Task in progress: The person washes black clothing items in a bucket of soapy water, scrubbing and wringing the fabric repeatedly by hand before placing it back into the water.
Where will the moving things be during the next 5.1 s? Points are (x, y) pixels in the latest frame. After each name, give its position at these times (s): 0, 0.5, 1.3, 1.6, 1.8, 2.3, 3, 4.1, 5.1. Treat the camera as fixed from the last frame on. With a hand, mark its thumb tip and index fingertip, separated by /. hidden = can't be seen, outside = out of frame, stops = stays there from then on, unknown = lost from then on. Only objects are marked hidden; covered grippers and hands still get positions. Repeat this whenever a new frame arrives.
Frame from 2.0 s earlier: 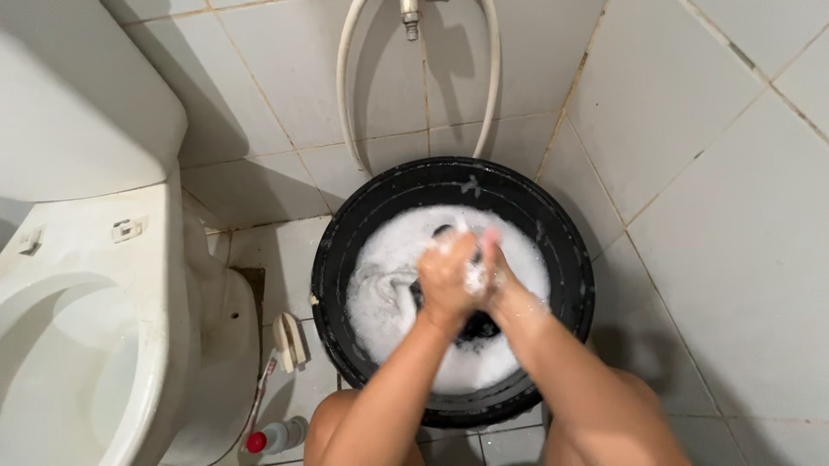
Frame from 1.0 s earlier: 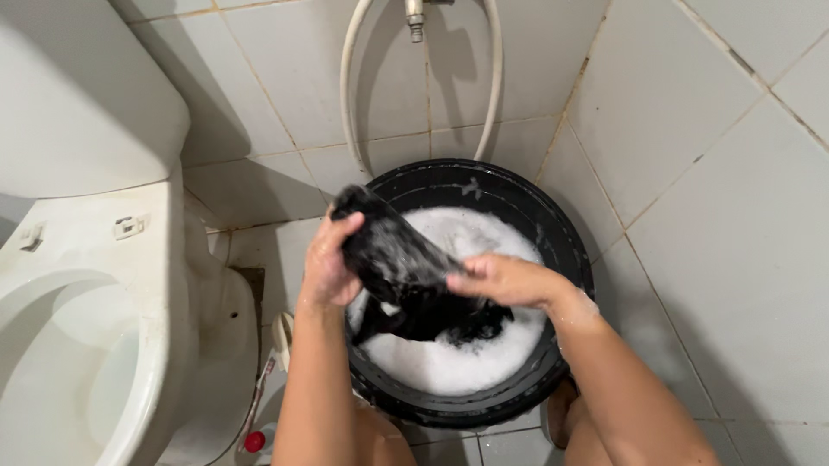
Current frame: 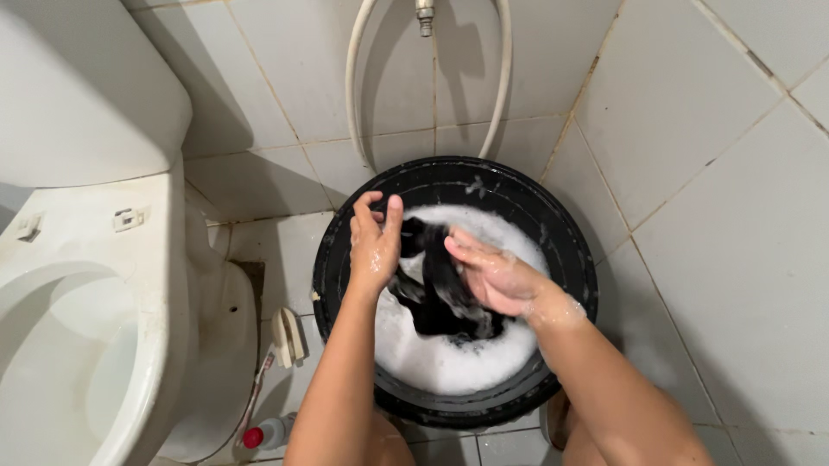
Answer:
small black garment: (434, 276) (469, 225) (441, 263) (432, 246) (448, 246) (426, 240) (453, 265) (435, 272) (428, 250)
left hand: (396, 202)/(375, 196) (460, 271)/(455, 256) (414, 205)/(411, 225) (461, 290)/(453, 254) (466, 278)/(461, 266) (424, 248)/(416, 216) (452, 329)/(453, 292) (437, 234)/(427, 244) (432, 261)/(418, 233)
right hand: (448, 239)/(434, 232) (487, 220)/(503, 181) (456, 223)/(449, 234) (452, 236)/(437, 228) (455, 233)/(442, 223) (474, 223)/(451, 255) (456, 217)/(434, 246) (416, 295)/(422, 291) (412, 288)/(434, 249)

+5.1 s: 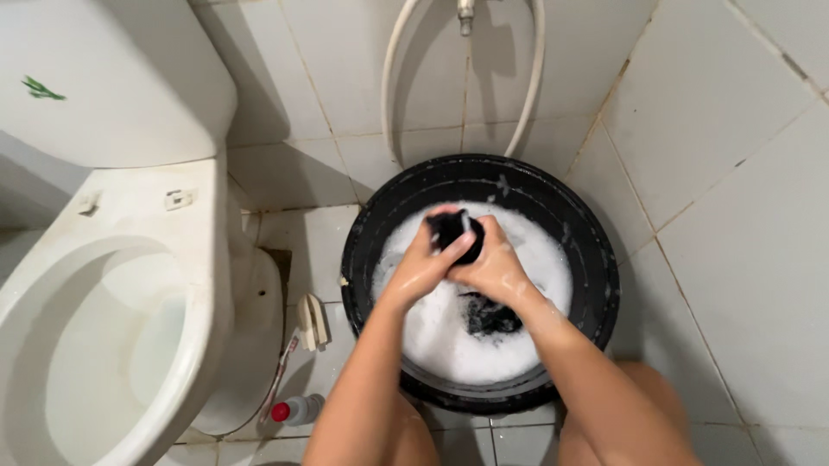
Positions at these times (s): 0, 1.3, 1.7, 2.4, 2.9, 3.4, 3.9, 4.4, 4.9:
small black garment: (455, 237) outside outside hidden hidden hidden hidden hidden hidden
dark greenish-black underwear: (491, 315) (491, 315) (491, 315) (519, 308) (528, 302) (495, 260) (493, 247) (467, 248) (486, 244)
left hand: (467, 239)/(454, 213) outside outside (520, 350)/(498, 304) (513, 314)/(518, 303) (493, 248)/(492, 226) (452, 263)/(452, 250) (434, 210)/(441, 203) (451, 229)/(444, 236)
right hand: (446, 266)/(467, 230) outside (333, 360)/(330, 335) (552, 247)/(553, 236) (548, 259)/(534, 250) (499, 266)/(501, 261) (514, 227)/(538, 206) (522, 190)/(509, 193) (519, 192)/(522, 206)

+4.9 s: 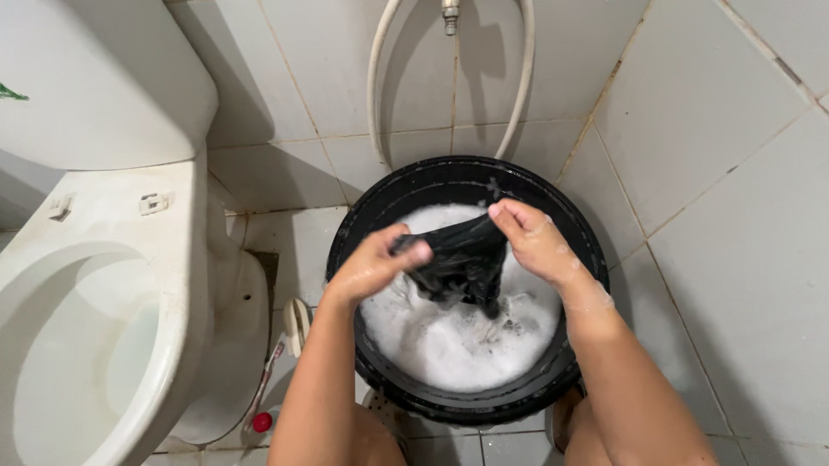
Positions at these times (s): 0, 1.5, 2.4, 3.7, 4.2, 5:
dark greenish-black underwear: (460, 263) (471, 265) (454, 266) (430, 285) (432, 293) (422, 279)
left hand: (424, 248)/(418, 254) (464, 273)/(462, 258) (418, 244)/(408, 227) (404, 244)/(416, 248) (388, 216)/(381, 222) (505, 256)/(501, 253)
right hand: (493, 211)/(497, 224) (502, 199)/(481, 204) (485, 215)/(472, 220) (462, 325)/(457, 277) (441, 287)/(431, 295) (477, 235)/(456, 254)

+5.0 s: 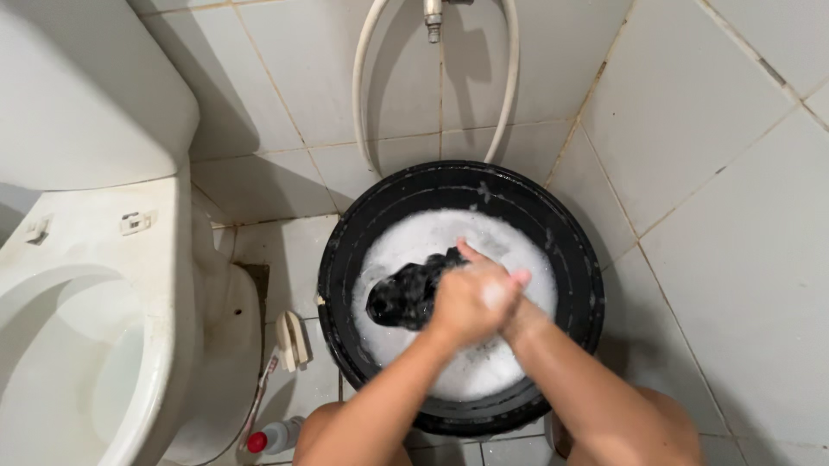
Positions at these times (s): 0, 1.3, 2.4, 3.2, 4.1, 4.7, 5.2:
dark greenish-black underwear: (414, 291) (418, 298) (446, 254) (464, 338) (459, 265) (485, 258) (455, 315)
left hand: (497, 268)/(493, 265) (503, 276)/(491, 275) (428, 299)/(417, 243) (451, 245)/(448, 248) (440, 294)/(441, 270) (440, 272)/(434, 253) (465, 255)/(453, 248)
right hand: (469, 245)/(449, 264) (464, 239)/(446, 246) (478, 209)/(462, 211) (454, 255)/(435, 254) (499, 227)/(451, 237) (533, 224)/(499, 213) (461, 270)/(445, 269)

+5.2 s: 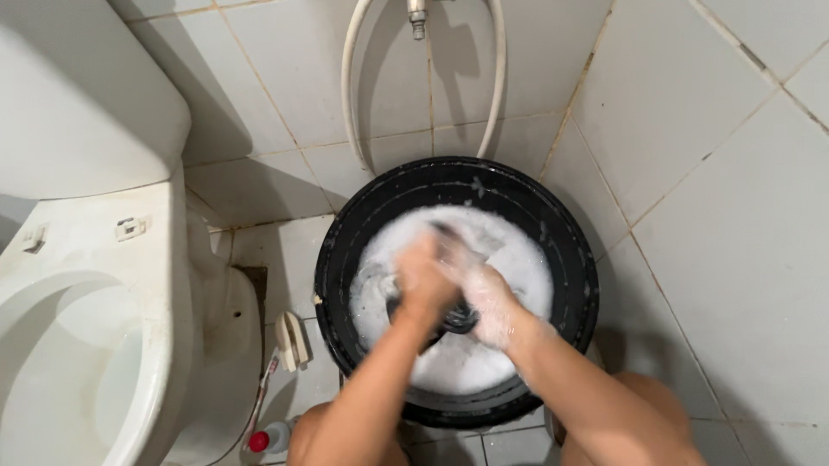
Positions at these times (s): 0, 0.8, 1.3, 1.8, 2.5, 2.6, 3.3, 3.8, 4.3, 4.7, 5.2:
dark greenish-black underwear: (449, 308) (408, 295) (452, 276) (421, 259) (453, 241) (439, 253) (463, 291) (453, 272) (453, 262) (449, 294) (432, 289)
left hand: (458, 248)/(446, 241) (462, 248)/(448, 235) (423, 220)/(426, 235) (353, 212)/(408, 180) (411, 264)/(401, 238) (384, 234)/(380, 207) (475, 245)/(452, 234) (444, 266)/(437, 232) (410, 210)/(417, 210) (454, 248)/(445, 256) (384, 210)/(366, 213)
right hand: (455, 263)/(439, 262) (456, 253)/(439, 259) (458, 231)/(439, 242) (452, 288)/(437, 281) (508, 188)/(456, 202) (518, 188)/(464, 202) (467, 252)/(436, 267) (470, 229)/(450, 232) (487, 208)/(452, 230) (463, 248)/(440, 259) (468, 303)/(485, 278)

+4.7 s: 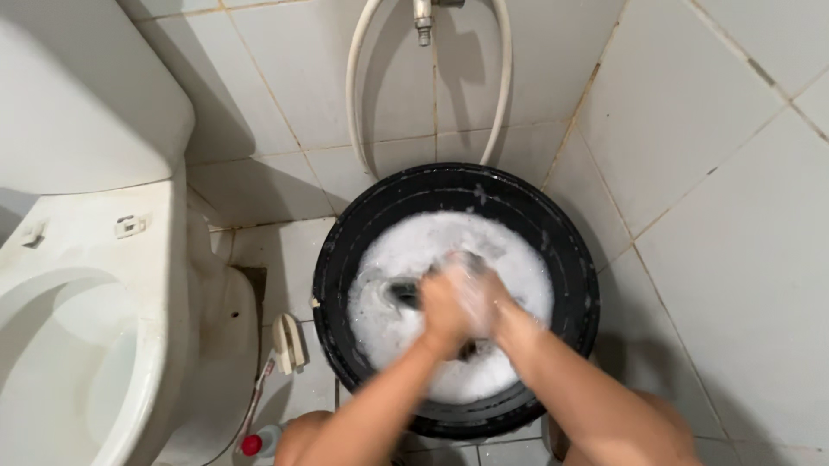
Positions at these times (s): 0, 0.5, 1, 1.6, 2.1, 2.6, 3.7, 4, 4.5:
dark greenish-black underwear: (447, 298) (429, 292) (457, 235) (450, 275) (458, 255) (470, 246) (414, 272) (425, 292) (464, 268)
left hand: (453, 251)/(444, 258) (382, 210)/(364, 213) (388, 220)/(391, 201) (478, 261)/(464, 263) (420, 277)/(422, 243) (402, 247)/(409, 230) (356, 201)/(376, 221) (420, 279)/(413, 240) (373, 322)/(372, 284)
right hand: (461, 251)/(439, 262) (465, 307)/(484, 282) (538, 186)/(468, 204) (466, 251)/(440, 258) (468, 270)/(464, 254) (559, 181)/(503, 186) (445, 275)/(427, 289) (449, 237)/(442, 242) (503, 227)/(495, 231)

